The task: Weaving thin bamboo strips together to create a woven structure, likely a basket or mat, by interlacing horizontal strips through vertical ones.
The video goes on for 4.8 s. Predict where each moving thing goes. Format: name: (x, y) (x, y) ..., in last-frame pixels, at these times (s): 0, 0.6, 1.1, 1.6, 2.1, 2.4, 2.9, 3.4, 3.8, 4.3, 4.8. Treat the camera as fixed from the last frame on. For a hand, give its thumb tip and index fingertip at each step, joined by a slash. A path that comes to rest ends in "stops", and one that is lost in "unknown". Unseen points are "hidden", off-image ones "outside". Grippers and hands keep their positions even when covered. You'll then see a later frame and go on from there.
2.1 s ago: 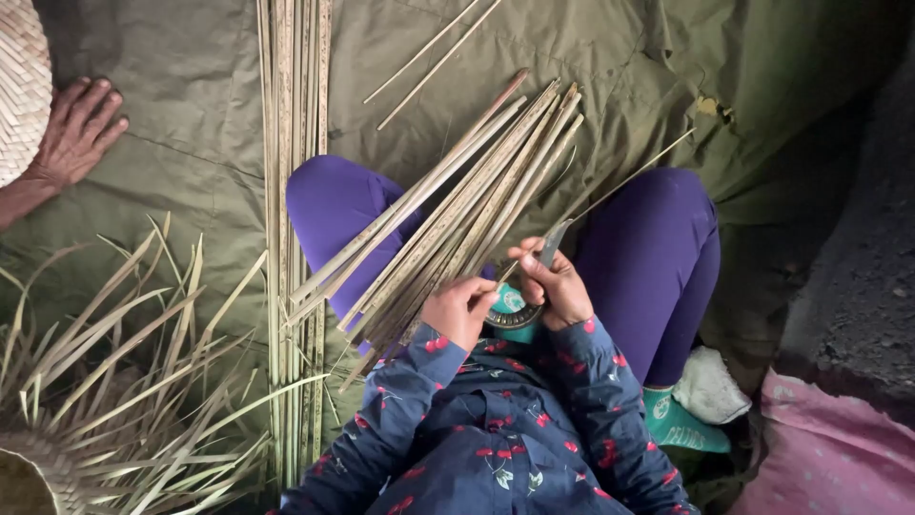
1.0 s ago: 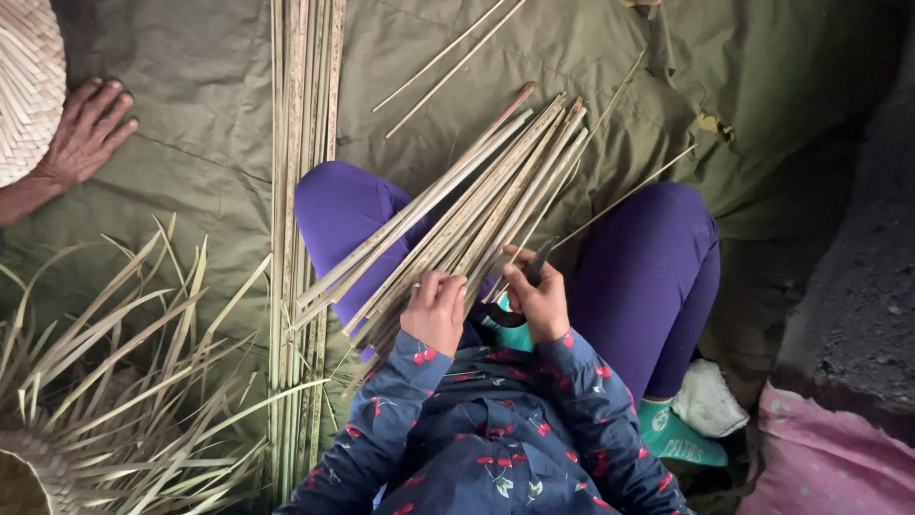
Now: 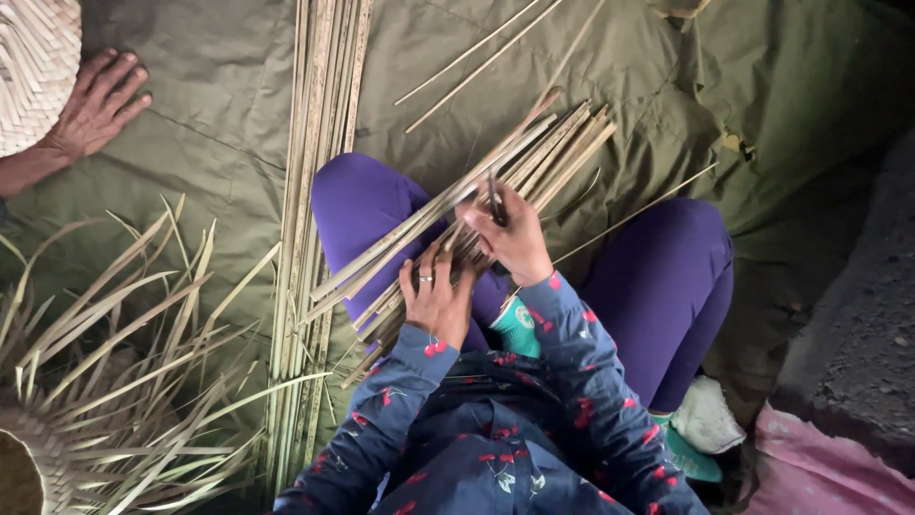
small knife with dark curved handle: (497, 209) (508, 254) (508, 232) (508, 193) (514, 190) (526, 189) (499, 186) (576, 237) (523, 290) (481, 282) (491, 287)
thin bamboo strip: (543, 94) (494, 113) (487, 131) (490, 108) (489, 91) (513, 86) (459, 115) stops
left hand: (470, 276)/(469, 264) (475, 282)/(469, 259) (477, 280)/(473, 255) (489, 285)/(471, 257) (479, 296)/(471, 255) (478, 296)/(471, 257) (476, 299)/(476, 259) (464, 275)/(460, 280) (415, 241)/(410, 232) (396, 243)/(402, 229) (378, 229)/(385, 204)
right hand: (471, 215)/(479, 187) (493, 253)/(490, 228) (493, 239)/(482, 209) (479, 200)/(485, 207) (477, 194)/(484, 201) (490, 191)/(492, 199) (470, 195)/(465, 160) (555, 231)/(554, 219) (512, 260)/(508, 252) (446, 260)/(455, 270) (458, 280)/(471, 274)

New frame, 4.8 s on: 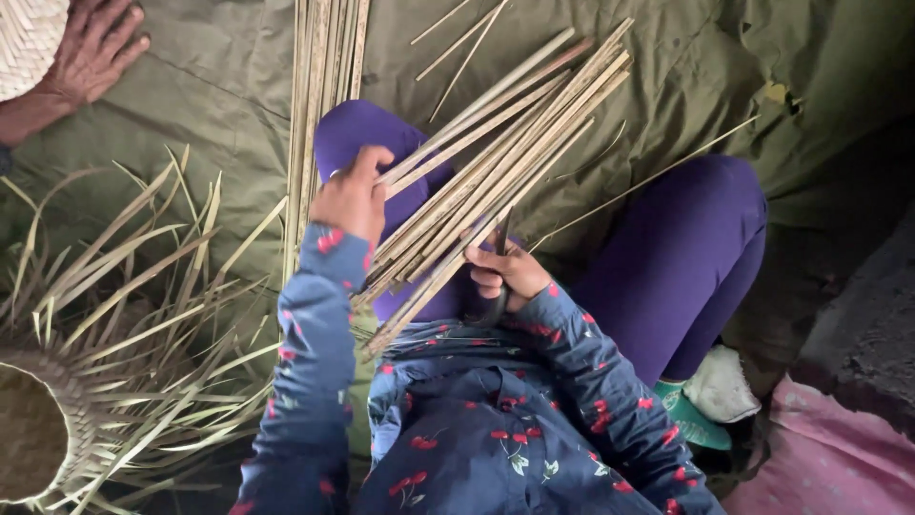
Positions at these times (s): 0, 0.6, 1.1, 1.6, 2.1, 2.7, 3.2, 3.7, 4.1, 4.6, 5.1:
small knife with dark curved handle: (500, 255) (512, 262) (524, 256) (513, 234) (496, 246) (579, 231) (599, 222) (632, 196) (654, 201) (700, 166) (698, 185)
wide bamboo strip: hidden hidden hidden (535, 194) (550, 170) (568, 184) (595, 207) (577, 222) (571, 229) (579, 235) (590, 240)
left hand: (382, 192)/(389, 165) (404, 204)/(404, 183) (437, 291)/(445, 267) (455, 293)/(472, 284) (465, 274)/(484, 270) (467, 285)/(472, 265) (462, 295)/(465, 290) (447, 305)/(459, 297) (438, 311)/(446, 312) (445, 312)/(456, 314) (453, 320)/(455, 306)
right hand: (466, 247)/(480, 240) (480, 251)/(494, 251) (499, 246)/(501, 228) (516, 237)/(508, 228) (490, 267)/(514, 224) (582, 221)/(565, 228) (628, 196)/(597, 215) (681, 164)/(633, 191) (699, 151)/(667, 187) (700, 149)/(692, 181) (727, 152)/(715, 185)

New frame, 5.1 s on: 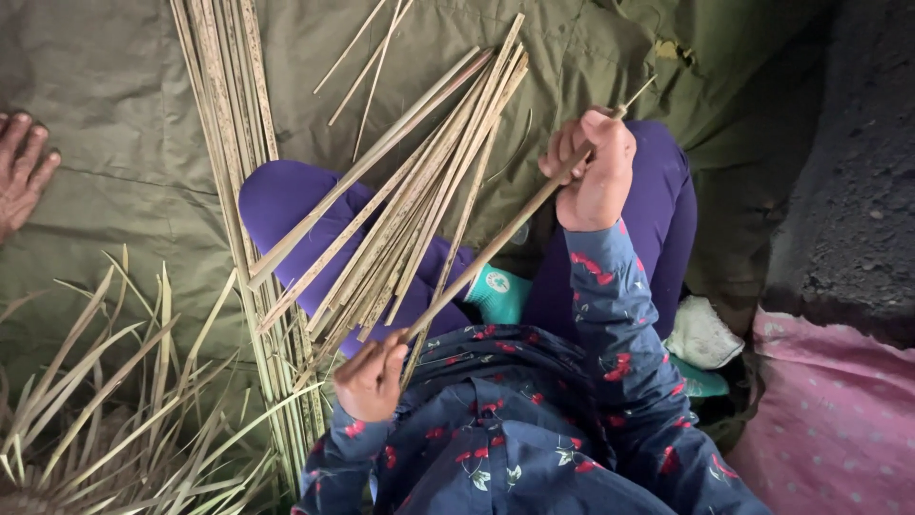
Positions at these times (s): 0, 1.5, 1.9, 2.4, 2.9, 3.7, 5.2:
small knife with dark curved handle: (579, 160) hidden hidden hidden hidden hidden (481, 263)
wide bamboo strip: (503, 236) (525, 201) (536, 192) (538, 166) (549, 160) (529, 136) (557, 121)
thin bamboo strip: hidden hidden hidden hidden hidden (554, 114) (584, 106)
left hand: (402, 345)/(403, 330) (469, 362)/(477, 343) (454, 365)/(455, 395) (465, 309)/(463, 345) (476, 304)/(477, 335) (470, 286)/(473, 318) (464, 287)/(468, 311)
right hand: (594, 124)/(593, 157) (503, 231)/(499, 220) (519, 202)/(519, 209) (498, 202)/(502, 215) (505, 209)/(511, 222) (501, 229)/(487, 274) (463, 266)/(474, 285)

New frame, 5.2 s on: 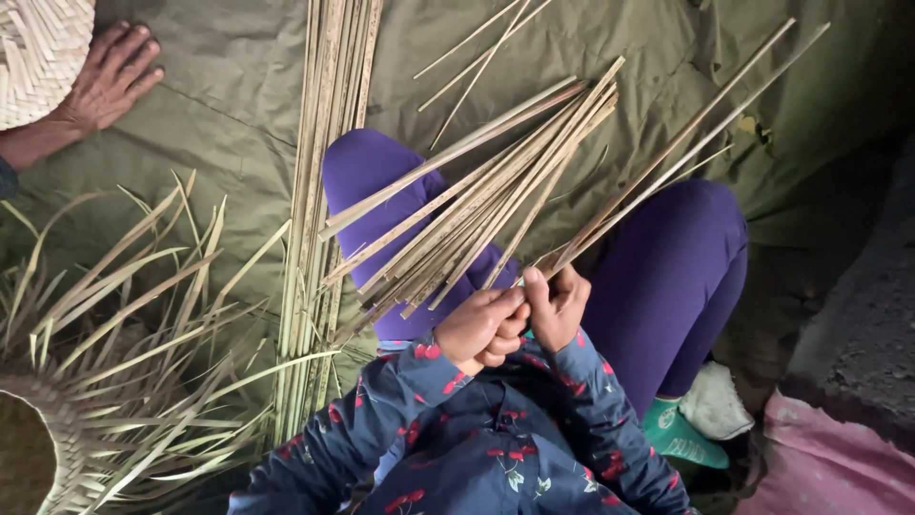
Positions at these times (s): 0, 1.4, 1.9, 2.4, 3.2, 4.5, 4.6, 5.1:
small knife with dark curved handle: (546, 272) (527, 331) (523, 323) (502, 305) (528, 270) (574, 253) stops
wide bamboo strip: (658, 157) (659, 192) (645, 157) (493, 174) (573, 191) (573, 191) (573, 191) (557, 205)
thin bamboo strip: (693, 150) (740, 232) (703, 176) (730, 310) (627, 210) (500, 28) stops
left hand: (521, 290)/(521, 314) (502, 309)/(508, 332) (506, 304)/(510, 334) (467, 268)/(458, 275) (499, 303)/(503, 293) (497, 302)/(485, 281) (488, 287)/(481, 268) (471, 298)/(470, 287)
right hand: (529, 270)/(533, 291) (548, 302)/(520, 336) (543, 297)/(508, 327) (502, 310)/(513, 333) (532, 273)/(532, 293) (559, 258)/(560, 250) stops

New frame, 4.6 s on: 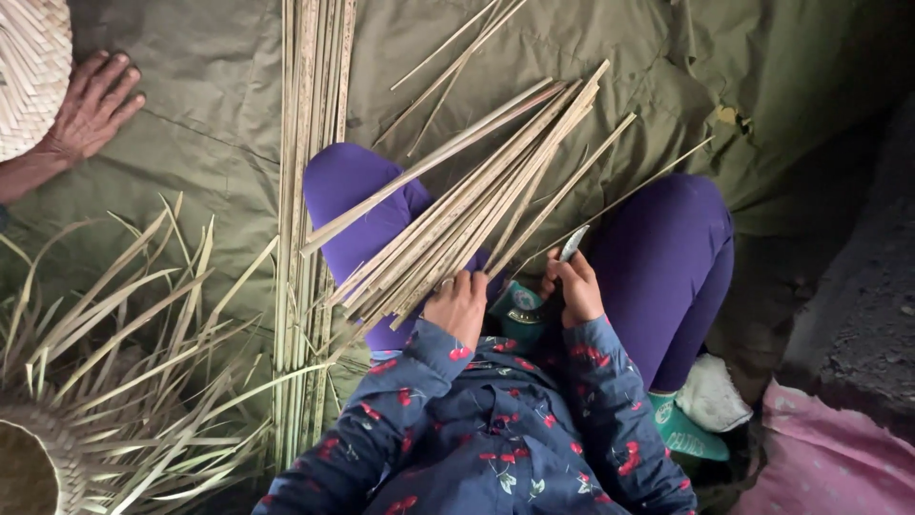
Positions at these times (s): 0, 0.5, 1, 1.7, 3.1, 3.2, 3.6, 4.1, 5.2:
small knife with dark curved handle: (565, 257) (564, 260) (534, 263) (526, 271) (584, 256) (584, 255) (582, 261) (583, 259) (597, 257)
wide bamboo strip: (560, 196) (545, 211) (530, 233) (513, 247) (531, 274) (532, 276) (541, 286) stops
pale flat bamboo strip: hidden hidden hidden (500, 239) (534, 271) (536, 273) (525, 281) (534, 277) (542, 291)
left hand: (482, 295)/(474, 276) (465, 306)/(465, 295) (462, 335)/(457, 331) (424, 320)/(424, 312) (435, 370)/(424, 363) (433, 369)/(423, 371) (433, 380)/(427, 377) (430, 381)/(422, 381) (426, 370)/(413, 378)
right hand: (551, 261)/(551, 254) (549, 262)/(552, 254) (514, 256)/(507, 243) (511, 261)/(502, 248) (576, 250)/(586, 233) (575, 250)/(585, 234) (572, 244)/(583, 232) (583, 237)/(578, 231) (603, 241)/(596, 221)

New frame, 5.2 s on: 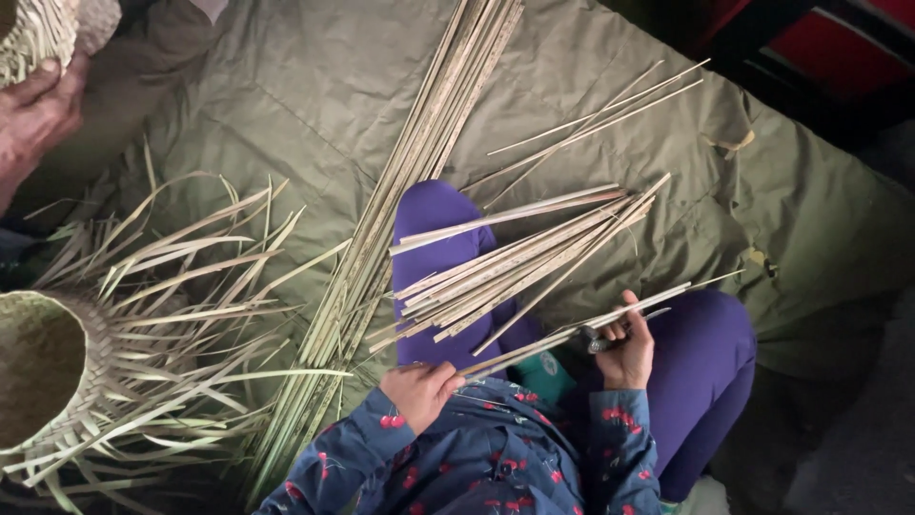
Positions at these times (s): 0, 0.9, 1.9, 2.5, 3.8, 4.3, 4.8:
small knife with dark curved handle: (623, 326) (616, 337) (624, 342) (647, 333) (671, 333) (675, 311) (636, 326)
wide bamboo strip: (569, 332) (568, 330) (568, 334) (585, 290) (561, 305) (567, 301) (567, 301)
pale flat bamboo strip: (575, 336) (573, 343) (576, 349) (584, 336) (593, 348) (606, 310) (545, 226)
left hand: (457, 374)/(443, 378) (451, 373)/(437, 378) (452, 372)/(427, 382) (460, 347)/(451, 352) (472, 376)/(481, 354) (478, 367)/(485, 327) (442, 313)/(446, 315)
right hand: (632, 313)/(629, 295) (631, 311)/(637, 302) (631, 319)/(647, 309) (660, 307)/(669, 296) (680, 313)/(682, 304) (689, 288)/(698, 283) (632, 310)/(639, 303)

